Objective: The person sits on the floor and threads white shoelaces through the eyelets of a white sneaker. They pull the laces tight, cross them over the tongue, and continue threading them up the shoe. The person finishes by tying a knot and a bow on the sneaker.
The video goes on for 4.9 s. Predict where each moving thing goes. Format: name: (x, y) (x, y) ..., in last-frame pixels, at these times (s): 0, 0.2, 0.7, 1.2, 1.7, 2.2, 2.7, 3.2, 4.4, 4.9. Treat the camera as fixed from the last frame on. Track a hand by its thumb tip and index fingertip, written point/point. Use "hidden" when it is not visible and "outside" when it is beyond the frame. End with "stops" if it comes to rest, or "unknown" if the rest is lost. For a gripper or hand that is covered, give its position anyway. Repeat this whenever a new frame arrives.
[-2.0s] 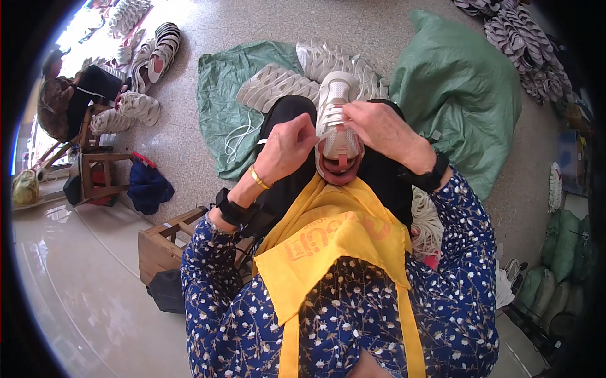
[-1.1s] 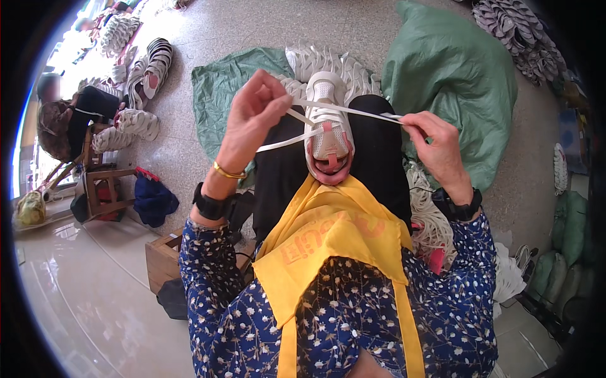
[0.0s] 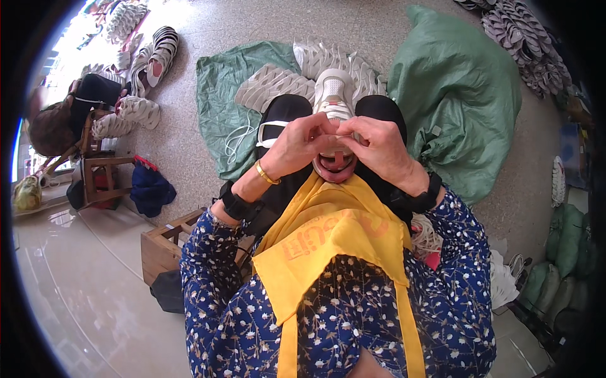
left hand: (327, 139)/(327, 135) (319, 132)/(317, 130) (320, 128)/(316, 128) (330, 125)/(324, 125) (330, 124)/(324, 123) (330, 118)/(326, 119) (300, 115)/(301, 110) (312, 122)/(313, 113) (239, 136)/(236, 136) (179, 148)/(175, 151)
right hand: (345, 140)/(345, 132) (350, 147)/(349, 139) (346, 159)/(347, 154) (347, 155)/(347, 151) (348, 121)/(348, 117) (346, 123)/(347, 120) (406, 96)/(401, 99) (506, 120)/(501, 113) (446, 139)/(446, 137) (474, 151)/(472, 148)

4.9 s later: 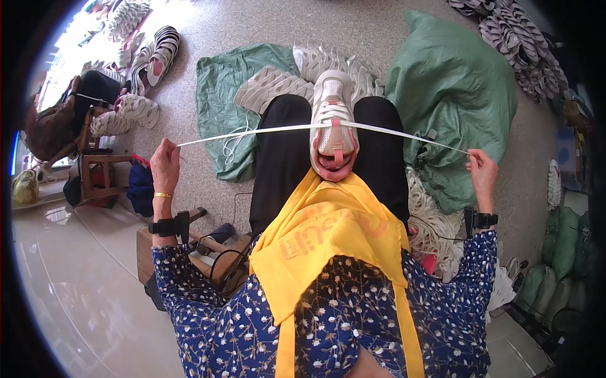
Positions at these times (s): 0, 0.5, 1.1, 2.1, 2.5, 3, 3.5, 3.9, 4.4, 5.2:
left hand: (176, 147)/(172, 150) (172, 144)/(168, 144) (256, 141)/(254, 140) (302, 129)/(298, 127) (303, 128)/(298, 128) (306, 124)/(303, 125) (311, 128)/(304, 127) (313, 128)/(302, 124) (317, 137)/(309, 127) (315, 129)/(309, 122)
right hand: (472, 154)/(470, 150) (451, 151)/(452, 156) (404, 115)/(398, 116) (362, 125)/(366, 122) (358, 122)/(363, 117) (359, 127)/(363, 122) (357, 127)/(363, 122) (354, 126)/(362, 121) (356, 136)/(360, 128) (361, 130)/(357, 125)

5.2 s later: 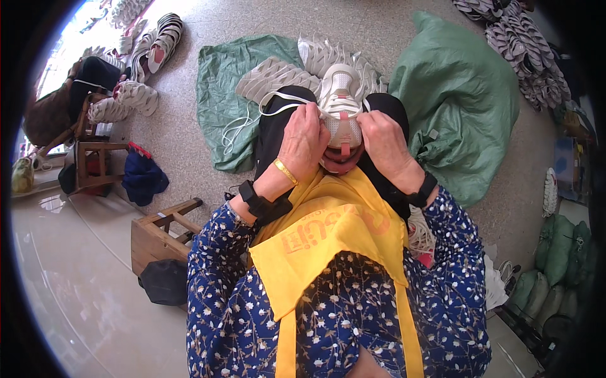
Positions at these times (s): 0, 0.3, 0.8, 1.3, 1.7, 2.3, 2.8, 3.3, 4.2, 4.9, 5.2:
flat white shoelace: (339, 106) (340, 105) (339, 105) (330, 104) (313, 99) (343, 111) (347, 99) (339, 117) stops
left hand: (322, 123)/(316, 116) (322, 121)/(319, 113) (323, 122)/(319, 115) (325, 125)/(319, 117) (322, 122)/(317, 117) (329, 123)/(325, 116) (353, 128)/(348, 123) (239, 119)/(235, 123) (311, 118)/(307, 113) (303, 104)/(305, 101) (303, 105)/(303, 100)
right hand: (366, 127)/(363, 122) (366, 124)/(363, 119) (365, 121)/(366, 116) (337, 127)/(342, 125) (332, 124)/(333, 121) (376, 113)/(379, 119) (366, 93)/(365, 101) (437, 130)/(436, 139) (371, 141)/(370, 135) (366, 120)/(369, 116) (374, 119)/(380, 116)

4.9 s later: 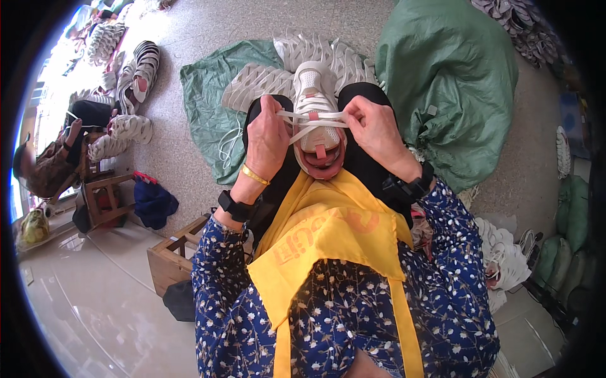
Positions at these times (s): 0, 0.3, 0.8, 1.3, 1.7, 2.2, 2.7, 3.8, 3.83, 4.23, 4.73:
left hand: (277, 111)/(278, 108) (277, 112)/(276, 107) (284, 142)/(275, 138) (290, 142)/(279, 138) (290, 142)/(284, 140) (268, 139)/(263, 138) (227, 155)/(223, 157) (280, 128)/(274, 133) (283, 132)/(277, 136) (287, 137)/(283, 139) (288, 136)/(281, 139)
right hand: (346, 113)/(349, 108) (354, 110)/(359, 107) (361, 132)/(365, 123) (355, 146)/(351, 147) (381, 133)/(377, 132) (392, 138)/(391, 132) (421, 128)/(414, 120) (373, 112)/(368, 114) (370, 115)/(365, 115) (351, 120)/(352, 118) (348, 123)/(351, 121)

